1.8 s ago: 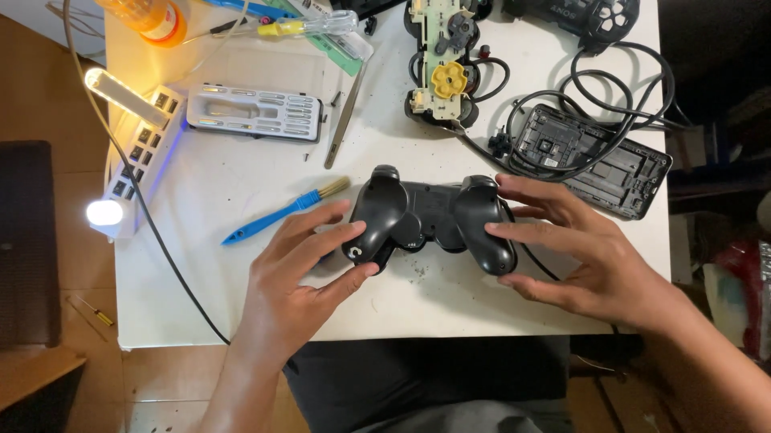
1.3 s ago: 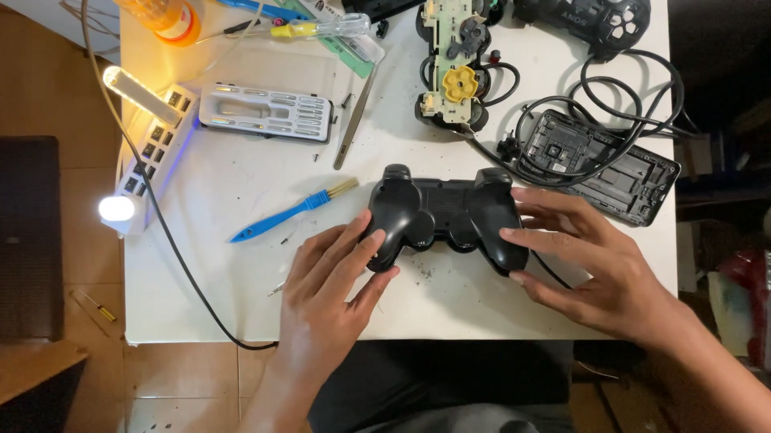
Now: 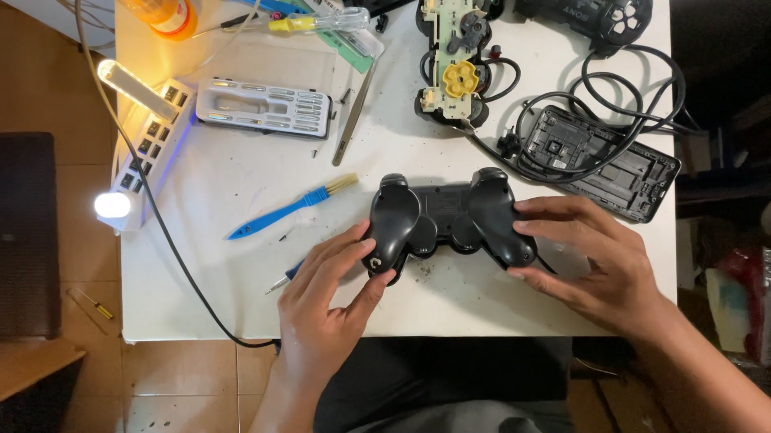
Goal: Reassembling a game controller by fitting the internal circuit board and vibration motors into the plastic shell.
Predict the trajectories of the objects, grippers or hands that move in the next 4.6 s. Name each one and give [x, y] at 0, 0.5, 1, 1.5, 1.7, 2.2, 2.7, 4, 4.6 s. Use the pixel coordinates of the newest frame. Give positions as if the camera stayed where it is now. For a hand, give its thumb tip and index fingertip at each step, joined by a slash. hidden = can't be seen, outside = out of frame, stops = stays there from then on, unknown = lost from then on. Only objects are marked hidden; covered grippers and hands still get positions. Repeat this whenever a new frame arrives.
black wired game controller: [448, 218] [450, 220] [445, 226] [439, 226] [440, 223] [442, 222] [471, 230] [439, 196] [434, 192]
left hand: [390, 273]/[372, 243] [371, 280]/[371, 257] [392, 278]/[390, 255] [374, 263]/[400, 240] [386, 256]/[405, 244] [374, 241]/[420, 226] [422, 277]/[389, 181] [380, 185]/[398, 170] [368, 192]/[378, 177]
right hand: [512, 277]/[519, 224] [519, 279]/[527, 228] [507, 274]/[508, 242] [506, 269]/[498, 239] [503, 262]/[493, 231] [505, 274]/[495, 226] [568, 225]/[536, 156] [542, 176]/[509, 150] [513, 239]/[513, 218]

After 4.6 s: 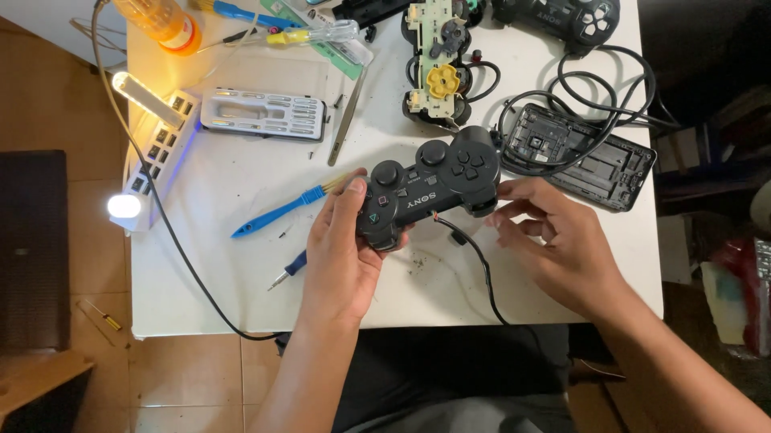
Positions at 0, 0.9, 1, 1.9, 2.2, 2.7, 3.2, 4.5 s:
black wired game controller: [422, 186] [409, 245] [405, 220] [392, 177] [397, 184] [399, 181] [399, 173] [411, 179]
small black trigger button: [458, 237] [458, 237] [458, 237] [458, 237] [458, 237] [481, 234] [435, 252] [443, 248]
left hand: [358, 186]/[368, 174] [347, 203]/[354, 223] [337, 172]/[365, 184] [346, 144]/[375, 134] [385, 262]/[346, 184] [383, 254]/[379, 208] [377, 248]/[373, 204] [418, 253]/[404, 227]
right hand: [496, 227]/[495, 207] [451, 283]/[448, 276] [436, 267]/[436, 260] [491, 241]/[483, 214] [468, 260]/[464, 223] [485, 246]/[477, 228] [439, 261]/[435, 248] [442, 263]/[443, 242]

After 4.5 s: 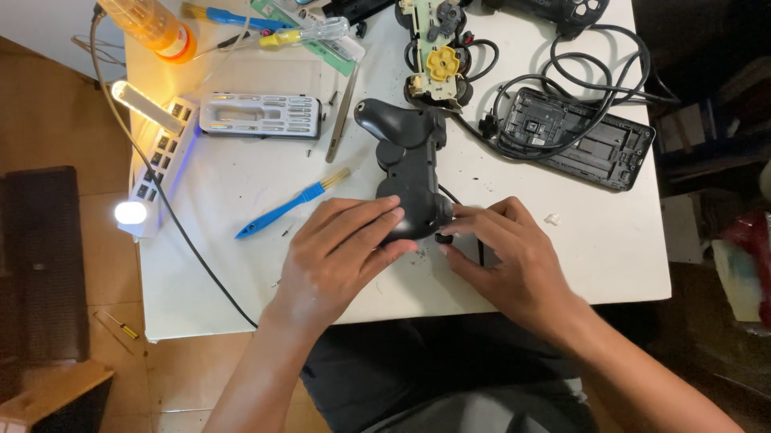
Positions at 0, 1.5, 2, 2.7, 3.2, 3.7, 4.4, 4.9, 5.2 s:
black wired game controller: [407, 168] [394, 157] stops
small black trigger button: [445, 237] [421, 224] [417, 226] [414, 227] [418, 225] [422, 224] [419, 227] [425, 224] [427, 225]
left hand: [418, 241]/[402, 216] [390, 223]/[375, 197] [394, 226]/[377, 199] stops
right hand: [444, 251]/[444, 231] [429, 234]/[433, 228] [426, 236]/[424, 231] [425, 231]/[420, 227] [430, 230]/[426, 223] [431, 232]/[427, 225] [423, 237]/[428, 223] [434, 230]/[434, 226] [434, 227]/[435, 220]

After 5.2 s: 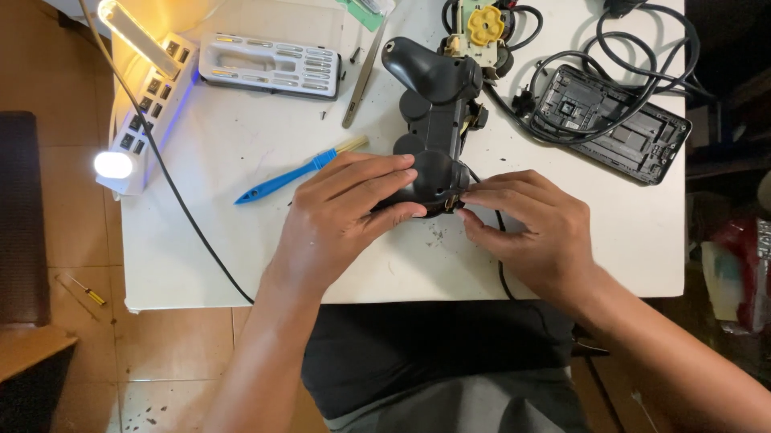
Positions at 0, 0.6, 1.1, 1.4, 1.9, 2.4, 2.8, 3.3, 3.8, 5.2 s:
black wired game controller: [431, 126] [431, 128] [445, 136] [443, 145] [434, 151] [438, 156] [440, 169] [454, 142] [456, 145] [465, 151]
left hand: [425, 207]/[415, 174] [425, 207]/[414, 175] [420, 218]/[419, 189] [422, 219]/[426, 189] [390, 210]/[390, 159] [383, 195]/[360, 156] [378, 190]/[359, 149] [391, 132]/[378, 99] [410, 122]/[400, 116] [446, 153]/[432, 111]
right hand: [460, 208]/[463, 199] [455, 212]/[454, 212] [536, 128]/[527, 114] [492, 122]/[479, 79] [476, 154]/[475, 116] [475, 116]/[470, 72] [491, 129]/[473, 110] [503, 122]/[492, 78] [496, 127]/[481, 107] [487, 165]/[470, 116]

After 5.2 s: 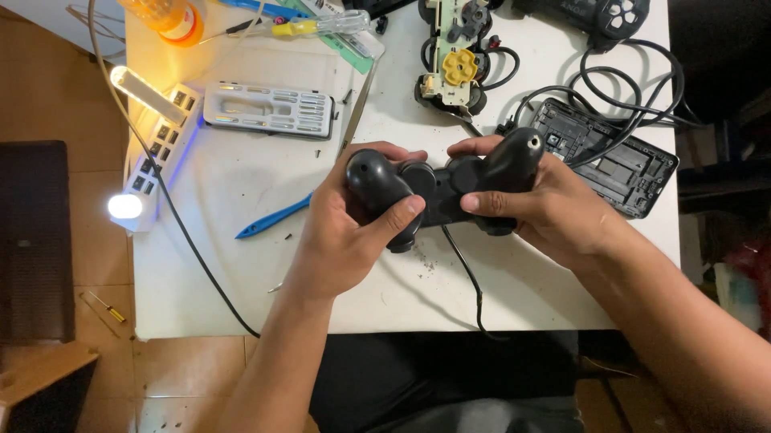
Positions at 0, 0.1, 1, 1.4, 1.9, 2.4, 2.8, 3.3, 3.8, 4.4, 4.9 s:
left hand: [420, 201]/[407, 161] [421, 205]/[410, 157] [429, 215]/[408, 171] [429, 221]/[407, 176] [428, 209]/[414, 171] [413, 205]/[387, 175] [386, 179]/[387, 141] [401, 196]/[382, 145] [374, 179]/[381, 153] [380, 192]/[396, 147] [405, 215]/[388, 139]
right hand: [467, 204]/[453, 156] [465, 211]/[456, 154] [448, 217]/[446, 165] [451, 221]/[451, 171] [451, 208]/[450, 170] [456, 201]/[456, 166] [457, 191]/[459, 157] [462, 191]/[458, 161] [455, 201]/[471, 165] [470, 183]/[466, 152] [468, 200]/[478, 153]

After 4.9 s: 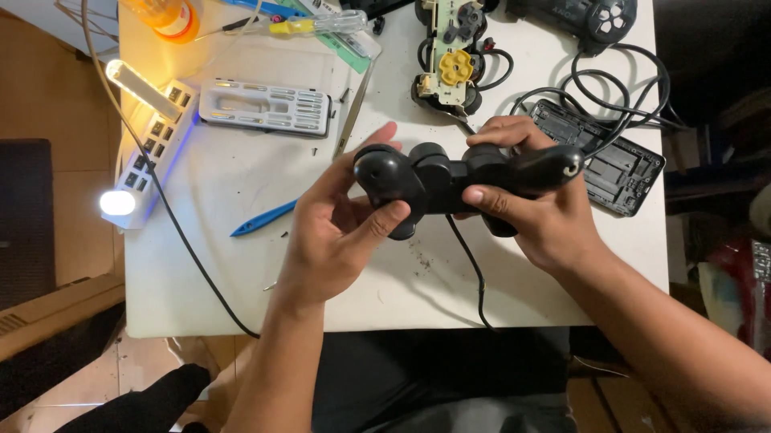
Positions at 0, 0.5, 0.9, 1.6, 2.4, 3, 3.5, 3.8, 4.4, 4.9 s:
black wired game controller: [455, 184] [463, 197] [455, 190] [459, 187] [483, 203] [470, 185] [465, 196] [459, 228] [457, 234] [469, 197]
left hand: [405, 209]/[389, 134] [415, 228]/[392, 181] [377, 220]/[376, 179] [413, 209]/[402, 160] [469, 270]/[433, 174] [431, 220]/[411, 170] [426, 220]/[391, 169] [443, 251]/[414, 191] [456, 253]/[436, 214] [406, 268]/[405, 188]
right hand: [467, 194]/[477, 148] [469, 219]/[494, 169] [459, 214]/[479, 160] [470, 202]/[482, 156] [512, 183]/[479, 178] [481, 200]/[481, 144] [472, 219]/[492, 160] [459, 253]/[480, 188] [463, 266]/[469, 216] [472, 225]/[482, 173]

